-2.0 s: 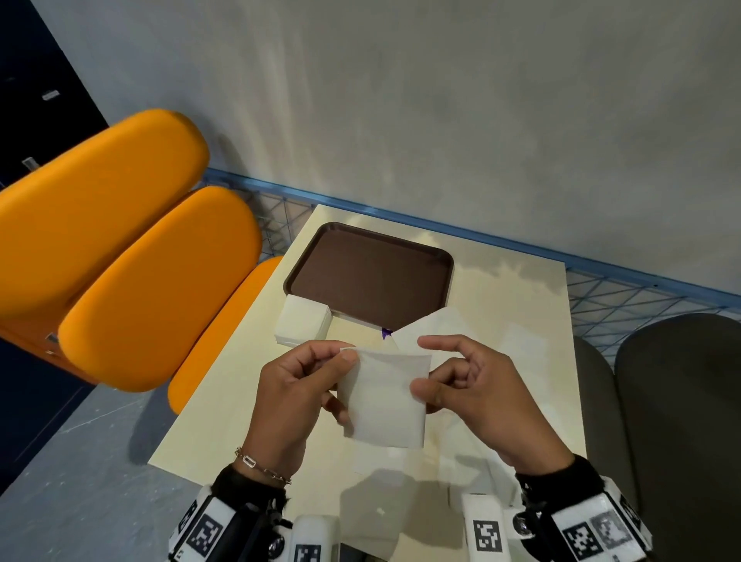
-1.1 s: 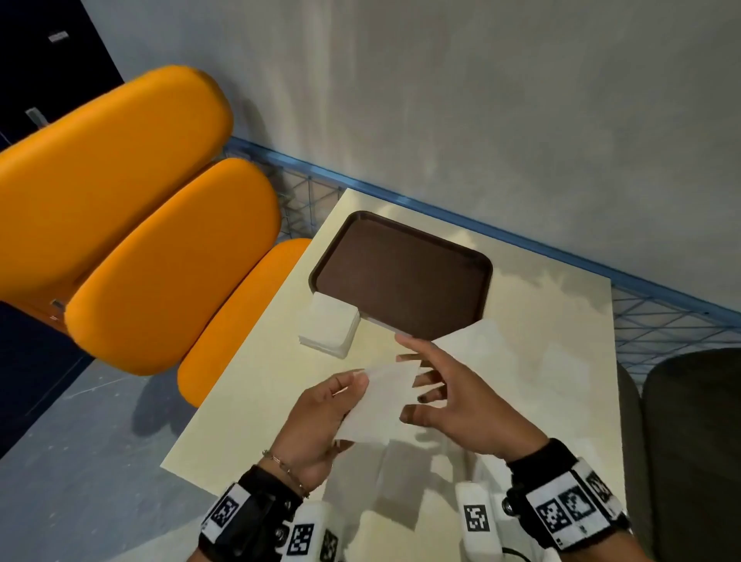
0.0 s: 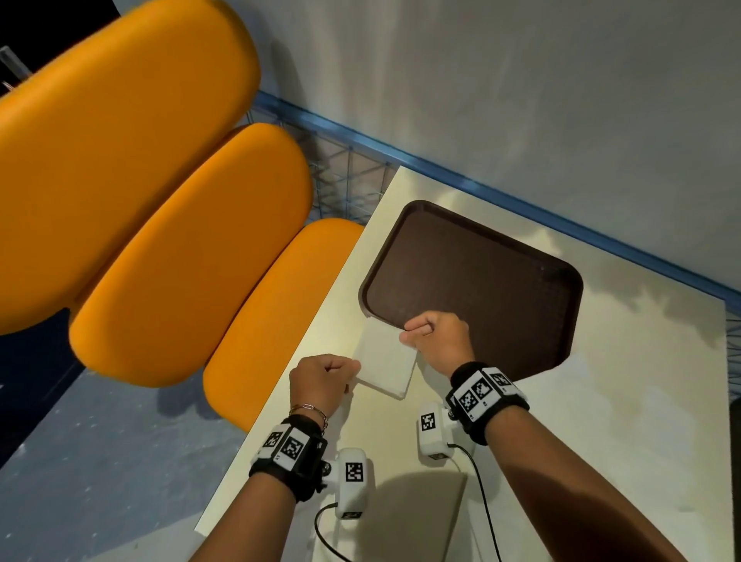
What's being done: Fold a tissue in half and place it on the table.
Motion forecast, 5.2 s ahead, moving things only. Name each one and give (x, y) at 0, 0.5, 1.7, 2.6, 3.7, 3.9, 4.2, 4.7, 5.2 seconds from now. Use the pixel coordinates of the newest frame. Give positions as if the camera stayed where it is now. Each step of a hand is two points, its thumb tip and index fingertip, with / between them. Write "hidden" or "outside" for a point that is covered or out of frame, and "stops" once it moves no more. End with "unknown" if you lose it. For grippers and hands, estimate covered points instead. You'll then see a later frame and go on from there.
white paper tissue: hidden hidden (491, 501) outside outside outside outside outside outside
left hand: (357, 362)/(358, 368) (358, 356)/(345, 362) (474, 498)/(463, 484) outside outside outside outside outside outside
right hand: (406, 341)/(408, 334) (405, 339)/(417, 327) (494, 521)/(517, 478) outside outside outside outside outside outside

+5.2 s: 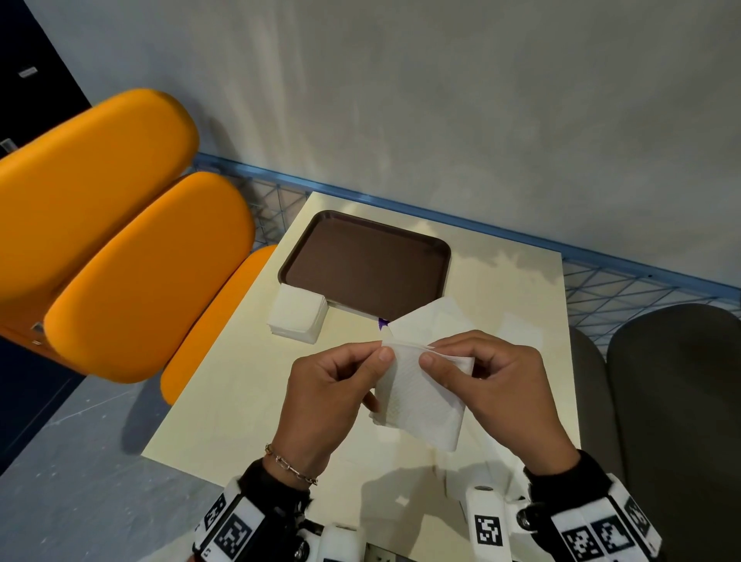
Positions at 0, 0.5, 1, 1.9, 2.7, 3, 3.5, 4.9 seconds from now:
white paper tissue: (421, 396) (413, 400) (415, 407) (417, 397) (396, 384) (387, 390) (366, 391) (286, 310)
left hand: (382, 355)/(390, 349) (376, 355)/(382, 344) (378, 357)/(382, 341) (381, 355)/(373, 327) (367, 346)/(352, 317) (354, 352)/(341, 327) (335, 354)/(323, 331) (271, 327)/(267, 319)
right hand: (434, 362)/(434, 360) (422, 364)/(426, 366) (424, 366)/(428, 370) (435, 367)/(439, 368) (428, 360)/(427, 335) (413, 384)/(411, 362) (388, 424)/(386, 409) (302, 315)/(306, 316)

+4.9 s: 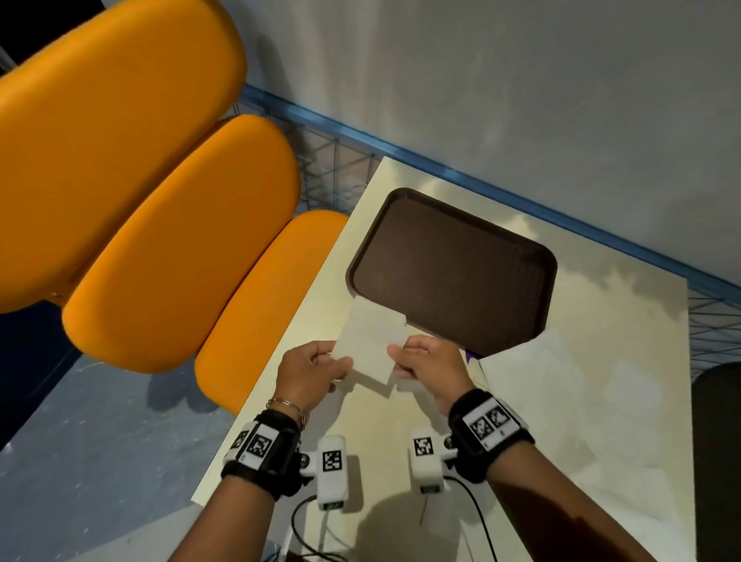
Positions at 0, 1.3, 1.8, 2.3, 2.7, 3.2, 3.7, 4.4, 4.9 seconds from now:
white paper tissue: (369, 344) (375, 332) stops
white paper tissue: hidden hidden hidden (457, 465) (457, 465) (486, 484) (515, 470) (548, 468) (542, 507)
left hand: (348, 361)/(341, 347) (344, 337)/(340, 328) (344, 337)/(330, 330) (453, 471)/(430, 453) (462, 477)/(428, 450) (482, 483)/(464, 497) (485, 448)/(487, 449) (498, 450)/(511, 437) (504, 473)/(514, 438)
right hand: (390, 353)/(398, 360) (391, 340)/(402, 335) (444, 420)/(456, 401) (458, 488)/(479, 428) (474, 505)/(484, 456) (486, 524)/(507, 448) (541, 490)/(547, 453) (601, 496)/(615, 432) (589, 528)/(581, 457)

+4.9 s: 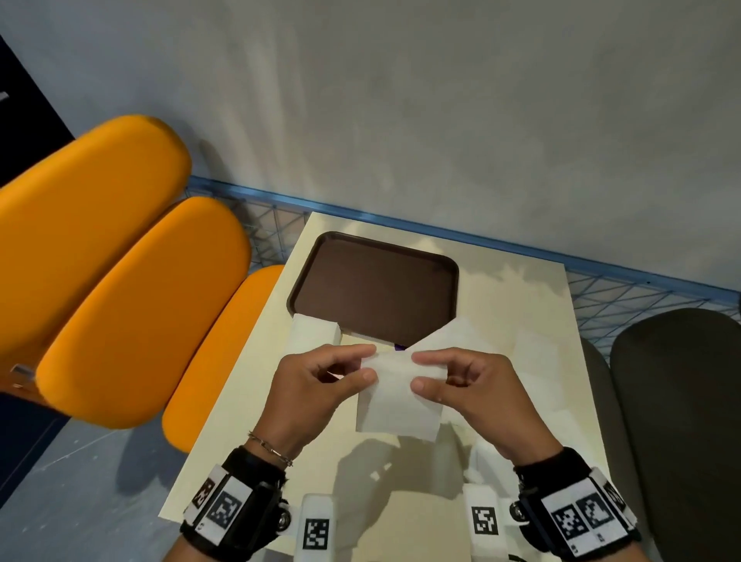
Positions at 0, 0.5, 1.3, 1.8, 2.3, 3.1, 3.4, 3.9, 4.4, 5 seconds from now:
white paper tissue: (401, 394) (411, 371) (405, 374) (417, 403) (395, 402) (388, 392) stops
left hand: (369, 374)/(371, 348) (382, 374)/(384, 362) (381, 371)/(375, 342) (385, 386)/(385, 376) (365, 376)/(355, 341) (351, 360)/(350, 349) (351, 358)/(351, 336) (355, 356)/(358, 338) (356, 350)/(355, 331) (354, 352)/(355, 338)
right hand: (411, 382)/(416, 352) (403, 404)/(410, 349) (417, 353)/(413, 347) (410, 379)/(402, 354) (408, 374)/(410, 372) (414, 365)/(413, 360) (411, 357)/(415, 359) (407, 358)/(410, 361) (408, 354)/(409, 355) (420, 351)/(417, 332)

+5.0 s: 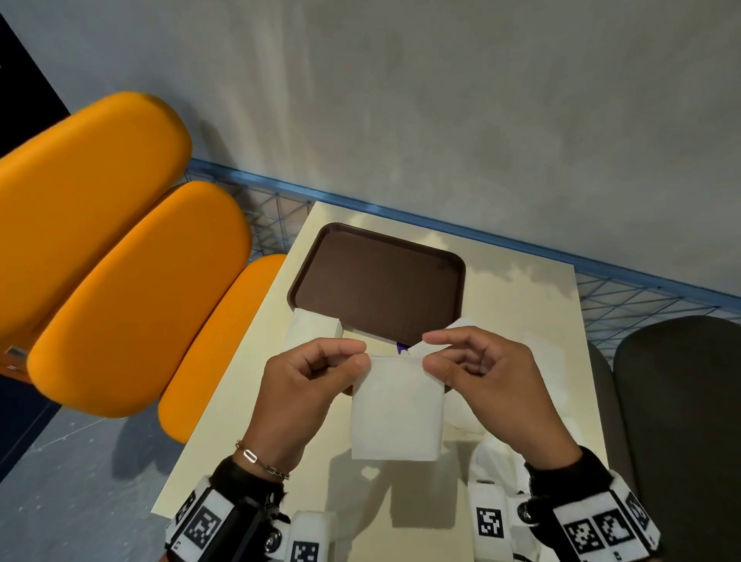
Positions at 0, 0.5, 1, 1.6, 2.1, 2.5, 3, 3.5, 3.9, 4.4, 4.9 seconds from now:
white paper tissue: (397, 408) (375, 403) (341, 403) (312, 358) (313, 334) stops
white paper tissue: hidden hidden hidden hidden hidden hidden hidden (474, 376) (474, 376) (474, 376) (423, 411)
bunch of unfolded white tissues: (460, 324) (460, 324) (460, 324) (460, 324) (460, 324) (460, 324) (460, 324) (460, 324) (460, 324) (460, 324) (459, 396)
left hand: (358, 359)/(360, 345) (344, 356)/(333, 327) (312, 356)/(301, 340) (300, 374)/(302, 381) (292, 343)/(290, 343) (289, 346)/(286, 345) (290, 345)/(270, 343) (384, 411)/(377, 408) (447, 413)/(435, 415) (461, 404)/(446, 399) (410, 443)/(398, 442)
right hand: (429, 361)/(427, 342) (400, 391)/(405, 352) (377, 450)/(370, 404) (333, 364)/(333, 366) (325, 347)/(334, 347) (323, 350)/(334, 351) (337, 362)/(353, 354) (494, 460)/(505, 435) (488, 431)/(507, 421) (492, 431)/(507, 416) (442, 425)/(450, 425)

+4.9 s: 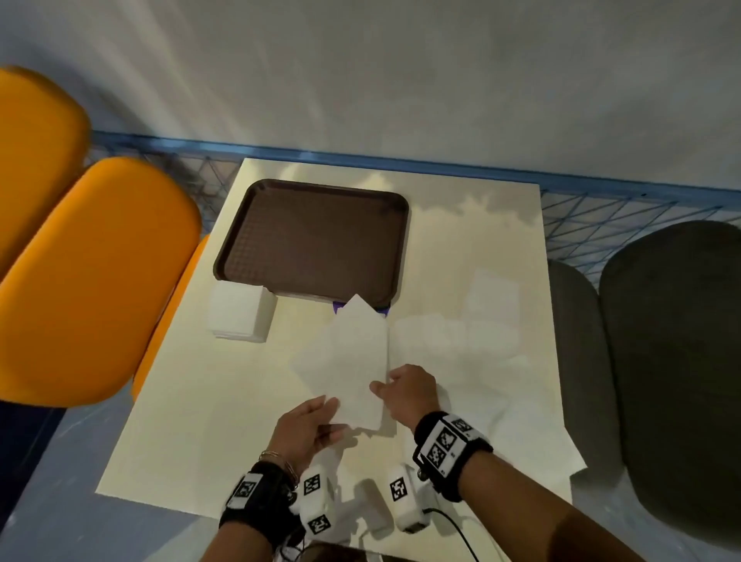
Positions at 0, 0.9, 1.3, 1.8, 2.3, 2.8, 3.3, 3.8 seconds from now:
white paper tissue: (360, 369) (359, 377) (352, 381) (339, 413) (324, 385) (288, 402) (262, 427) (273, 396)
bunch of unfolded white tissues: (338, 359) (259, 367) (135, 373) (135, 373) (135, 373) (135, 373) (135, 373) hidden
left hand: (339, 404)/(333, 402) (339, 426)/(337, 424) (334, 420)/(326, 426) (312, 363)/(332, 367) (299, 362)/(297, 335) (260, 359)/(302, 366) (242, 383)/(286, 388) (235, 369)/(249, 350)
right hand: (372, 382)/(388, 380) (365, 405)/(383, 401) (364, 403)/(368, 400) (334, 406)/(335, 377) (321, 400)/(333, 397) (288, 435)/(292, 421) (270, 439)/(261, 432) (252, 354)/(263, 352)

